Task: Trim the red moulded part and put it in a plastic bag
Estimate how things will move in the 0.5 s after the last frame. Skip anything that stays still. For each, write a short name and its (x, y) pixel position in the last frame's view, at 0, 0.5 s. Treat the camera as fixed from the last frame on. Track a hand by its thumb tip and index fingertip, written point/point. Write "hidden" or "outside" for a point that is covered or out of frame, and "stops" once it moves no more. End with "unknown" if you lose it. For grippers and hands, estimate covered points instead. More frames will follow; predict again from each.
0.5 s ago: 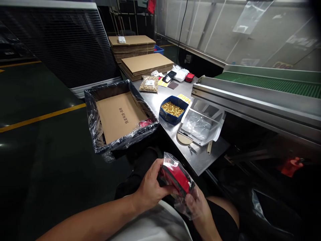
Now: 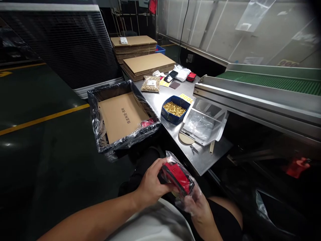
left hand: (179, 190)/(172, 162) (178, 196)/(171, 153)
right hand: (186, 196)/(183, 178) (194, 182)/(183, 200)

